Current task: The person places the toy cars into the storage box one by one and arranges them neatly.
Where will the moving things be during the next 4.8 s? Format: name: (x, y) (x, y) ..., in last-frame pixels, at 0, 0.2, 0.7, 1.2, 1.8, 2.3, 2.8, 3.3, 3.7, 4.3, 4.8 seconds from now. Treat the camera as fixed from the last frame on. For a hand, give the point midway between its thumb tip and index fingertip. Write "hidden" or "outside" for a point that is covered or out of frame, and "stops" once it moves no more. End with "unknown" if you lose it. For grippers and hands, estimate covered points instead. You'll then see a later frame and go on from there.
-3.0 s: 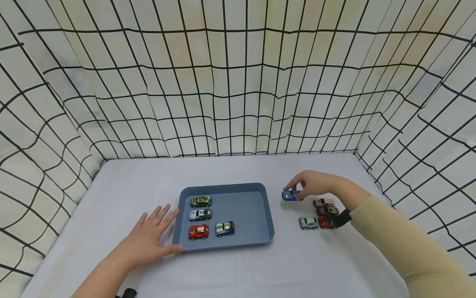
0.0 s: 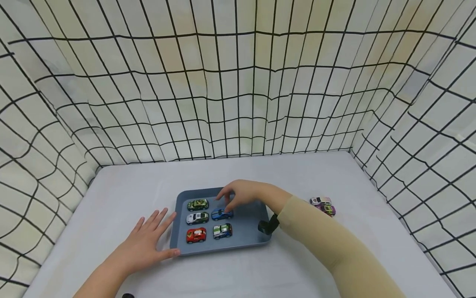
mint green toy car: (305, 222) (305, 222) (305, 222) (305, 222) (305, 222) (305, 221) (303, 219) (298, 208) (283, 199) (253, 191) (232, 192)
right hand: (212, 205) (217, 202) (246, 197) (282, 207) (294, 216) (293, 221) (292, 219) (285, 208) (270, 199) (241, 191) (220, 192)

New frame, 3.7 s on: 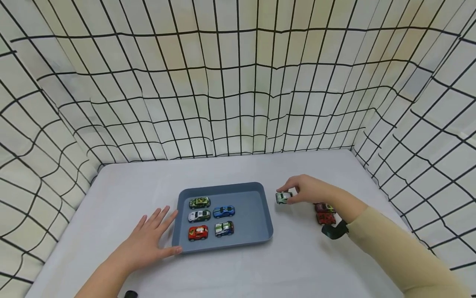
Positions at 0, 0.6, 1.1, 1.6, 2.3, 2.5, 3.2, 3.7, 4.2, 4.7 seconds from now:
mint green toy car: (284, 197) (254, 189) (234, 190) (225, 198) stops
right hand: (272, 197) (242, 189) (222, 190) (214, 197) (211, 199) (211, 199) (213, 193) (235, 190) (274, 193) (308, 194)

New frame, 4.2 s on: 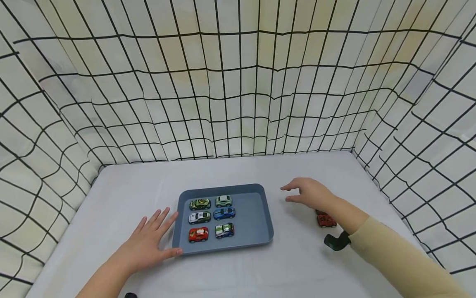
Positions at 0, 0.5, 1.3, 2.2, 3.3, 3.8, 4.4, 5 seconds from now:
white and pink toy car: (323, 201) (323, 201) (321, 200) (321, 198) (283, 197) (254, 207) (251, 223) (251, 226)
right hand: (275, 194) (308, 196) (310, 200) (309, 198) (272, 197) (243, 207) (239, 222) (240, 224)

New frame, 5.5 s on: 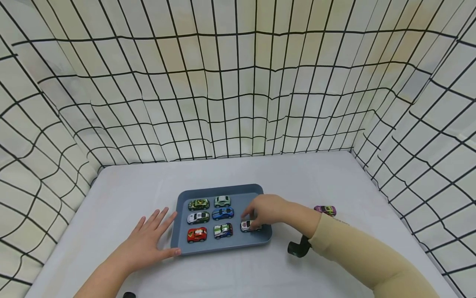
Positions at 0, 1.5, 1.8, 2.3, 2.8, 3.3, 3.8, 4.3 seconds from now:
purple and yellow toy car: (325, 210) (325, 210) (323, 210) (324, 209) (324, 209) (323, 203) (309, 198) (272, 197)
right hand: (237, 223) (306, 205) (311, 209) (313, 209) (312, 210) (310, 203) (296, 197) (261, 197)

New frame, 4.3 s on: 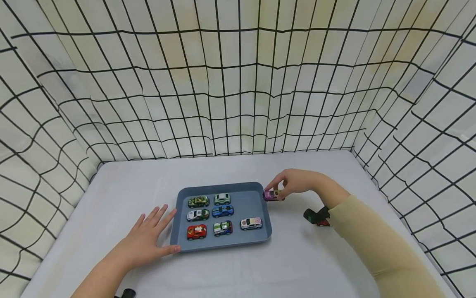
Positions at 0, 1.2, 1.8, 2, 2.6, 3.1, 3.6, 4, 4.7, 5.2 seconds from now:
purple and yellow toy car: (273, 195) (247, 206) stops
dark red toy car: (324, 222) (324, 222) (324, 222) (324, 222) (324, 222) (324, 222) (324, 222) (324, 219) (323, 217) (319, 213)
right hand: (261, 195) (236, 206) (235, 203) (235, 202) (248, 199) (278, 203) (303, 209) (310, 217) (309, 219) (305, 214)

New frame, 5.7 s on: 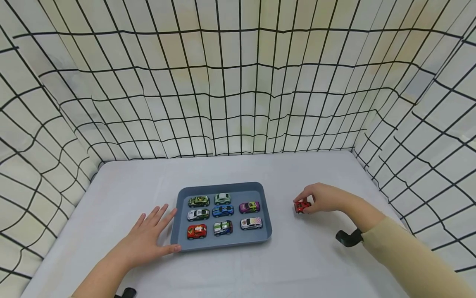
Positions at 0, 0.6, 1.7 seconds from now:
dark red toy car: (303, 205) (264, 192) hidden
right hand: (289, 206) (251, 194) unknown

